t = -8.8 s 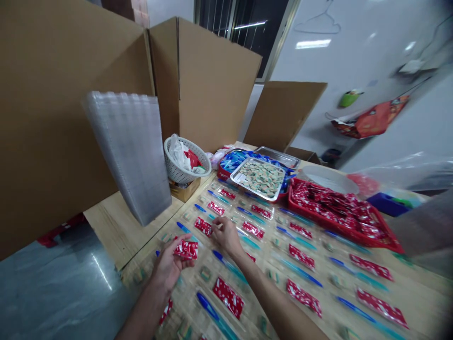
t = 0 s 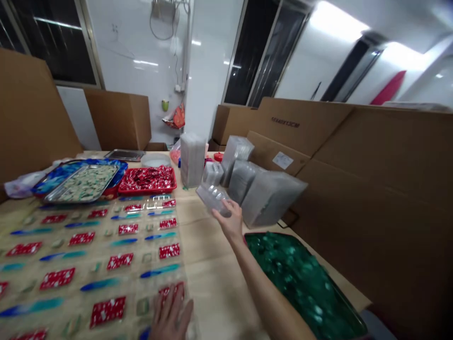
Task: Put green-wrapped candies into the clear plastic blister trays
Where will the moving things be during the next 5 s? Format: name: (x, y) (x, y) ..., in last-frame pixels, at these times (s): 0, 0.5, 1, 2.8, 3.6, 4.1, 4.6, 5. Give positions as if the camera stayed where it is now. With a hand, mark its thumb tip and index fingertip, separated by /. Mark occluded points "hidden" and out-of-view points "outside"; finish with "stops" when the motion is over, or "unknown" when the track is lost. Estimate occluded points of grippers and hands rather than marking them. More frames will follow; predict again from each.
small stack of clear blister trays: (214, 198) (206, 249) stops
right hand: (216, 207)/(222, 199) (201, 277)/(210, 255) (215, 269)/(210, 272) outside (222, 261)/(221, 268) (224, 263)/(224, 268) (224, 261)/(224, 266) (222, 265)/(222, 268)

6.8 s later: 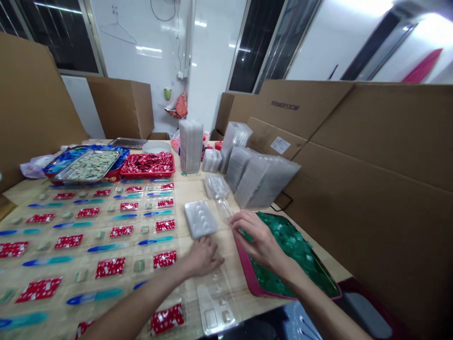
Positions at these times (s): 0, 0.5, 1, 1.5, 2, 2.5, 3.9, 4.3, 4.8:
small stack of clear blister trays: (200, 218) (191, 193) stops
clear plastic blister tray: (224, 208) (200, 238) (197, 227) stops
green-wrapped candy: hidden hidden hidden hidden (222, 232) (202, 214) (199, 217) stops
left hand: (223, 257)/(217, 252) (193, 227)/(196, 231) (213, 305)/(218, 280) (195, 326)/(207, 296) (210, 273)/(209, 245) (213, 265)/(211, 244) (206, 272)/(209, 246) (202, 269)/(210, 246) (201, 267)/(208, 246)
right hand: (235, 227)/(233, 235) (211, 253)/(208, 255) (264, 252)/(257, 250) (264, 261)/(259, 256) (223, 230)/(222, 228) (203, 214)/(201, 213) (204, 219)/(199, 220) (212, 220)/(207, 216) (264, 233)/(258, 234)

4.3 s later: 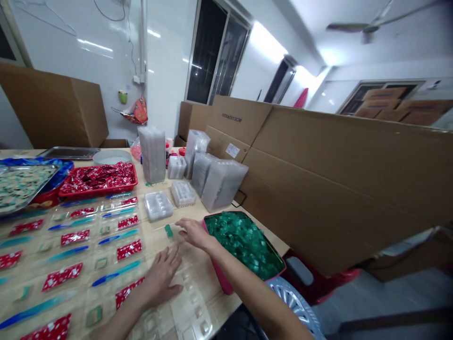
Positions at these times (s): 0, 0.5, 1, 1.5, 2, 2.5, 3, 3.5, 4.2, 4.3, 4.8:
green-wrapped candy: hidden hidden (201, 253) (187, 268) (189, 268) (183, 268) (182, 270) (187, 261) (179, 249) (177, 243) (170, 243)
left hand: (176, 288)/(182, 260) (175, 287)/(181, 260) (201, 251)/(201, 253) (189, 260)/(185, 263) (171, 253)/(170, 255) (183, 266)/(180, 263) (182, 270)/(180, 270) (174, 256)/(172, 257) (182, 277)/(182, 275) (182, 284)/(184, 282) (179, 286)/(183, 285)
right hand: (182, 231)/(176, 227) (229, 232)/(224, 233) (201, 255)/(200, 249) (190, 269)/(188, 265) (191, 264)/(191, 258) (187, 261)/(187, 260) (185, 262)/(184, 258) (190, 252)/(190, 251) (180, 244)/(179, 246) (176, 241)/(176, 242) (171, 242)/(169, 246)

